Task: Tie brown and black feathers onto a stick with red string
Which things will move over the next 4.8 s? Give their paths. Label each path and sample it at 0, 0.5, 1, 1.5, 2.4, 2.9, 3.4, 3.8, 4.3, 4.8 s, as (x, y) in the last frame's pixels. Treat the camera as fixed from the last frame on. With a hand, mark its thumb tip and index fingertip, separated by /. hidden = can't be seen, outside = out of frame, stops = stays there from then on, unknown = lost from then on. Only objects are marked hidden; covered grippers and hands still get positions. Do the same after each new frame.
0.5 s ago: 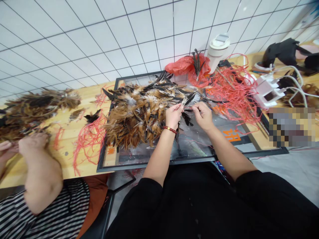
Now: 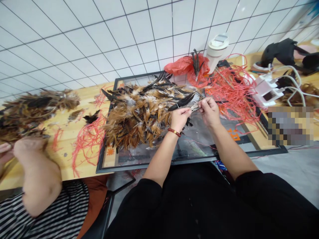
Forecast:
small bunch of black feathers: (188, 119) (187, 121) (189, 126) (186, 129) (188, 122) (188, 122) (188, 127) (191, 129) (191, 131) (194, 128)
left hand: (192, 111)/(192, 109) (189, 110)/(190, 106) (194, 111)/(192, 105) (197, 111)/(197, 114) (193, 114)/(191, 115) (193, 113)/(193, 116) (193, 108)/(194, 109) (189, 109)/(191, 111) stops
right hand: (203, 100)/(203, 105) (191, 109)/(193, 104) (199, 103)/(200, 106) (196, 104)/(197, 107) (198, 103)/(199, 106) (192, 108)/(195, 111) (195, 106)/(196, 110) (193, 111)/(186, 108) (193, 110)/(189, 110) (198, 107)/(195, 107)

